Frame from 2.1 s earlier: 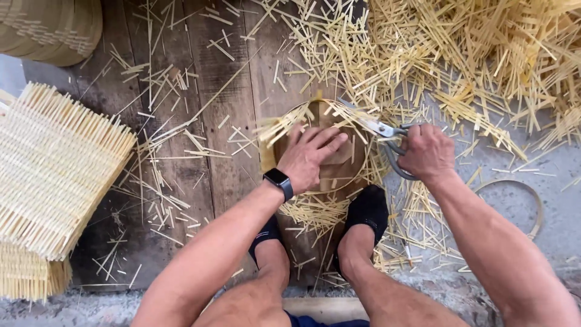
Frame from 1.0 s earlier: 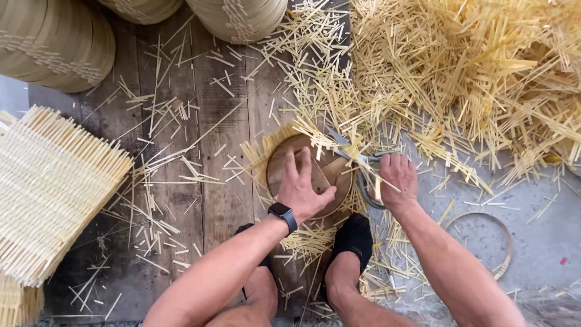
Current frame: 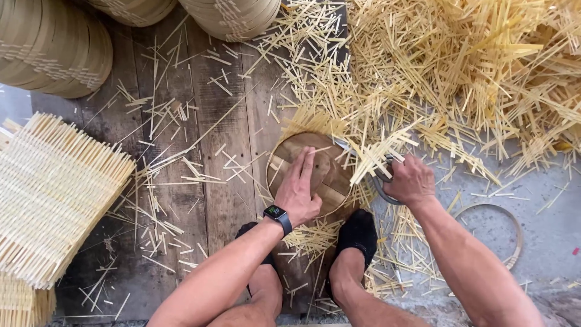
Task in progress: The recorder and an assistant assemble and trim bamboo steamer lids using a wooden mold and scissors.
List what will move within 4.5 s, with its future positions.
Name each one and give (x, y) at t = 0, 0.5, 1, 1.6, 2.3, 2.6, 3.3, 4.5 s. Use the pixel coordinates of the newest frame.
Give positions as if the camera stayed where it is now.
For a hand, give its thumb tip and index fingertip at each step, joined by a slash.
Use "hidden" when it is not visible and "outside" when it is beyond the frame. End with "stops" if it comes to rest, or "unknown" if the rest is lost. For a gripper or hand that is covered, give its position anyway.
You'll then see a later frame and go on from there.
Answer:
large metal scissors: (370, 165) (370, 163) (369, 169) (364, 155) (369, 161) (360, 164) (394, 145) (414, 162)
round wooden mold: (310, 174) (312, 178) (314, 175) (317, 174) (315, 177) (313, 180) (314, 182) (325, 186)
round woven bamboo lid: (310, 174) (312, 178) (314, 175) (317, 174) (315, 177) (313, 180) (314, 182) (325, 186)
clump of bamboo trimmings: (379, 153) (381, 146) (377, 151) (371, 137) (367, 141) (359, 145) (374, 108) hidden
left hand: (316, 194)/(314, 146) (312, 194)/(324, 153) (314, 192)/(325, 150) (312, 190)/(328, 149) (301, 196)/(331, 165) (298, 196)/(330, 173) (305, 197)/(332, 173) (329, 158)/(321, 145)
right hand: (382, 177)/(397, 171) (379, 179)/(396, 167) (373, 187)/(394, 173) (369, 170)/(391, 161) (381, 169)/(394, 162) (370, 170)/(386, 163) (386, 145)/(393, 154) (348, 166)/(351, 157)

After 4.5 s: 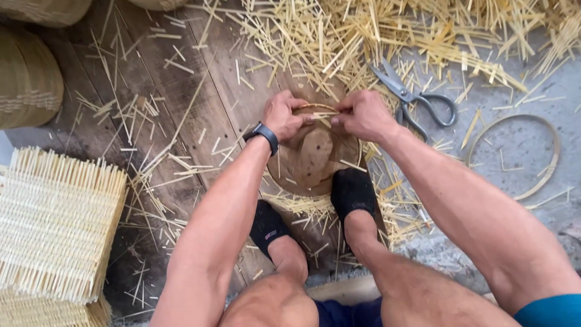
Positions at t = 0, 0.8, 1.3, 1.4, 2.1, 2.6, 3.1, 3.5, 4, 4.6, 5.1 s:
large metal scissors: (408, 97) (393, 98) (372, 112) (355, 109) (350, 113) (397, 82) (397, 90) stops
round wooden mold: (316, 151) (304, 151) (300, 153) (301, 152) (297, 157) (303, 155) (318, 161) (318, 157) (303, 144) (306, 142) (307, 137)
round woven bamboo lid: (316, 151) (304, 151) (300, 153) (301, 152) (297, 157) (303, 155) (317, 159) (317, 156) (303, 143) (306, 141) (307, 136)
left hand: (313, 119)/(302, 106) (260, 147)/(254, 144) (298, 154)/(256, 130) (315, 166)/(267, 129) (297, 185)/(293, 133) (317, 178)/(275, 128) (326, 124)/(312, 110) (327, 124)/(316, 109) (260, 142)/(257, 135) (271, 150)/(255, 142) (275, 146)/(258, 128)
right hand: (334, 123)/(336, 111) (406, 130)/(418, 109) (378, 127)/(396, 105) (363, 124)/(381, 97) (377, 113)/(383, 109) (396, 111)/(424, 87) (348, 131)/(351, 120) (348, 124)/(348, 119) (353, 141)/(358, 135) (348, 139)/(355, 133) (348, 138)/(353, 135)

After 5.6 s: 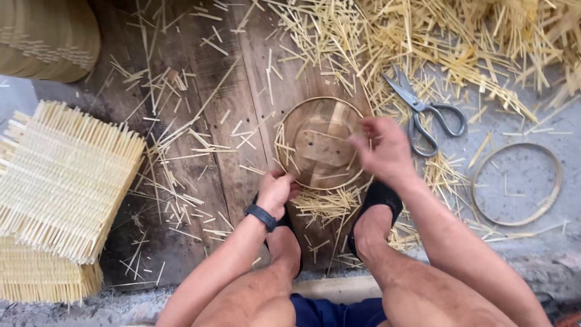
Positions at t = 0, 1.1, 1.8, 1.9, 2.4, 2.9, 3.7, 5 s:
round wooden mold: (321, 144) (339, 145) hidden hidden hidden hidden (316, 135) (316, 135)
round woven bamboo lid: (321, 144) (260, 125) (316, 138) (320, 143) (324, 146) (321, 142) outside outside
left hand: (294, 169)/(288, 168) (189, 116)/(212, 120) (274, 159)/(267, 149) (274, 156)/(268, 147) (275, 155)/(270, 153) (282, 168)/(272, 164) outside outside
right hand: (355, 135)/(364, 122) (361, 161)/(351, 142) (364, 155)/(370, 141) (365, 156)/(372, 141) (372, 149)/(375, 135) (372, 144)/(374, 132) (370, 181)/(373, 176) (372, 181)/(374, 176)

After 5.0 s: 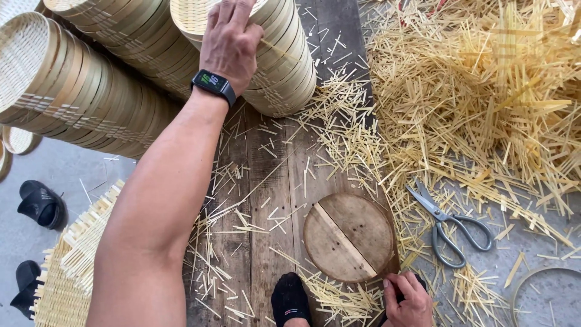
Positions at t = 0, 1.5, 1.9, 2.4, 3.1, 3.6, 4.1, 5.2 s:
round woven bamboo lid: (222, 13) outside hidden hidden hidden hidden hidden hidden
square woven bamboo mat: (93, 232) (93, 232) (93, 232) (101, 240) (311, 250) (314, 247) (312, 241) (325, 230)
left hand: (245, 33)/(252, 41) (168, 255)/(156, 243) (151, 249)/(144, 236) (153, 254)/(145, 251) (279, 279)/(287, 267) (314, 285)/(322, 275) (272, 240)/(260, 224) (309, 267)/(330, 240)
right hand: (387, 283)/(388, 277) (388, 243)/(384, 248) (400, 255)/(395, 252) (401, 266)/(395, 258) (406, 245)/(381, 241) (362, 251)/(363, 237) (356, 249)/(361, 235) (402, 238)/(411, 235)

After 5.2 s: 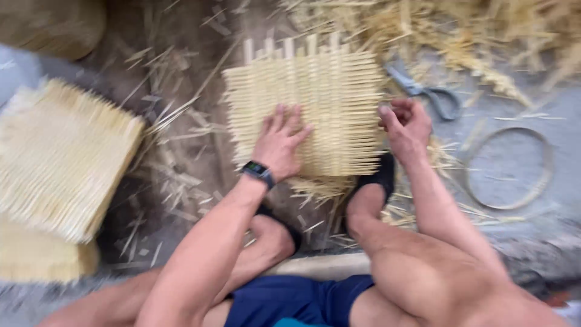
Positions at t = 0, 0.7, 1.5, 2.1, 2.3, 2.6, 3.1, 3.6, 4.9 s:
thin bamboo ring: (508, 168) (529, 151) hidden outside (191, 233) (245, 266) (228, 249) (261, 165) (277, 150)
left hand: (290, 157)/(309, 126) (305, 153)/(302, 109) (304, 80)/(333, 149) (295, 82)/(315, 136) (244, 82)/(278, 89) (276, 88)/(277, 112) (256, 94)/(253, 117) (250, 120)/(250, 118) (258, 127)/(256, 123)
right hand: (385, 112)/(394, 107) (492, 170)/(492, 166) (338, 156)/(334, 139) (323, 131)/(324, 117) (431, 48)/(415, 55) (420, 72)/(407, 102) (404, 77)/(406, 113) (349, 115)/(355, 106) (349, 120)/(357, 112)

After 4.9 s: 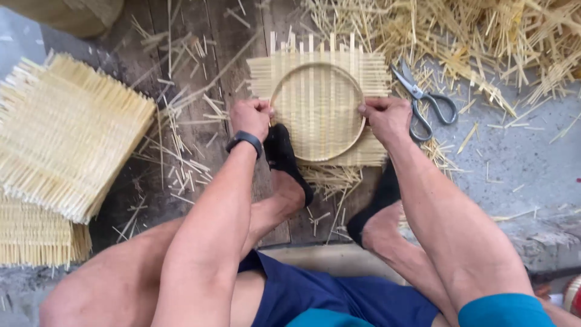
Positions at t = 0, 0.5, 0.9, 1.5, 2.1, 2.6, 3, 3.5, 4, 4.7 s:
large metal scissors: (418, 94) (418, 94) (418, 94) (418, 94) (418, 94) (405, 108) (411, 144) (390, 117) (386, 108) (383, 105)
round wooden mold: hidden hidden hidden hidden (331, 61) (323, 102) (335, 115) (341, 114) (343, 111) (334, 112)
square woven bamboo mat: (318, 107) (311, 94) (312, 61) (319, 41) (445, 18) (419, 46) (427, 52) (438, 48) (446, 52) (420, 59)
thin bamboo ring: (317, 112) (316, 123) (327, 119) (317, 124) (339, 72) (323, 103) (335, 116) (341, 115) (343, 111) (334, 113)
left hand: (271, 111)/(269, 107) (286, 99)/(282, 90) (321, 74)/(319, 73) (318, 70)/(313, 84) (334, 102)/(341, 91) (345, 116)/(299, 77) (344, 143)/(349, 88) (353, 130)/(337, 82) (344, 141)/(354, 83) (329, 134)/(343, 90)
right hand: (360, 111)/(367, 105) (331, 135)/(345, 100) (300, 168)/(302, 127) (334, 76)/(333, 79) (515, 71)/(517, 78) (408, 141)/(422, 121) (400, 149)/(414, 146) (404, 127)/(412, 122) (394, 118)/(409, 110) (398, 116)/(409, 111)

